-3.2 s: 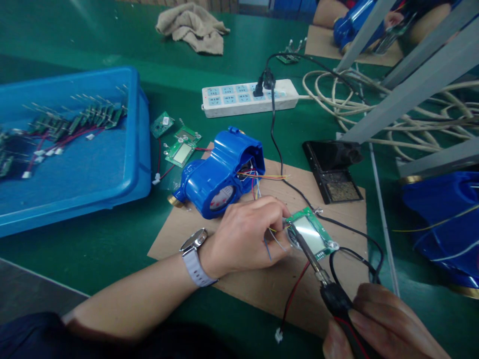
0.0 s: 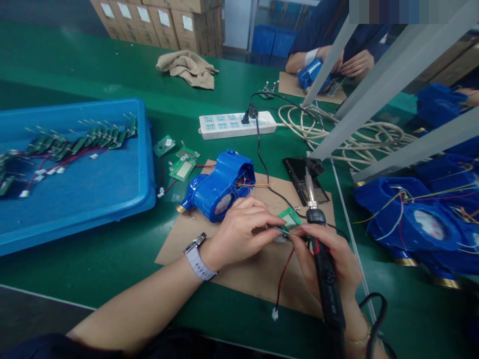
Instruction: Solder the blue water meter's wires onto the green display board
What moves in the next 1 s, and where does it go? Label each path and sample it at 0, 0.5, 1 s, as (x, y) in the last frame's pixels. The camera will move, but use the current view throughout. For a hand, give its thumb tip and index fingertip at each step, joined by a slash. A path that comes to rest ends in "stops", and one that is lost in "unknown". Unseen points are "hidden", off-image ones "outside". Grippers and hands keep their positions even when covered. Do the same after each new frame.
black and red soldering iron: (317, 224) (346, 227) (331, 227)
left hand: (282, 230)/(284, 227) (276, 224)/(273, 230) (273, 222)/(269, 227)
right hand: (292, 234)/(301, 226) (306, 244)/(328, 228) (297, 248)/(315, 225)

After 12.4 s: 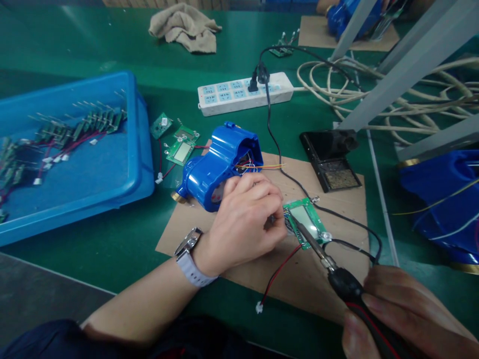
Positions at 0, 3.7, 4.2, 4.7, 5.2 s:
black and red soldering iron: hidden hidden (358, 285) (381, 280) (437, 280)
left hand: (279, 213)/(277, 222) (280, 211)/(275, 220) (281, 212)/(276, 219) (281, 214)/(278, 220) (249, 214)/(249, 214)

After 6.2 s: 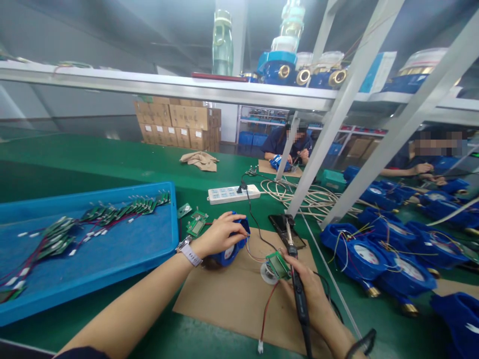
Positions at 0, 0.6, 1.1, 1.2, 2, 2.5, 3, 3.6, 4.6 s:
blue water meter with wires: (228, 242) (230, 240) (233, 242) (234, 243) (234, 248) (236, 252) (234, 248) (245, 257) (250, 266)
left hand: (244, 236)/(246, 237) (241, 224)/(243, 227) (248, 230)/(248, 235) (251, 231)/(251, 236) (245, 246)/(251, 239) (254, 245)/(260, 242) (242, 227)/(243, 232) (259, 233)/(256, 238) (276, 256)/(275, 259)

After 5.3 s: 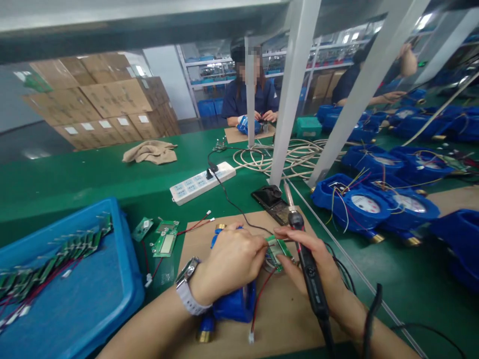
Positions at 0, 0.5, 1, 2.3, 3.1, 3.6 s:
black and red soldering iron: (301, 237) (302, 242) (302, 247) (321, 242) (318, 251) (312, 242)
left hand: (264, 247)/(265, 252) (266, 247)/(270, 253) (261, 243)/(267, 248) (266, 250)/(272, 261) stops
right hand: (283, 253)/(286, 233) (281, 262)/(289, 244) (283, 269)/(289, 254) (295, 262)/(309, 251) (286, 274)/(288, 259) (290, 258)/(296, 249)

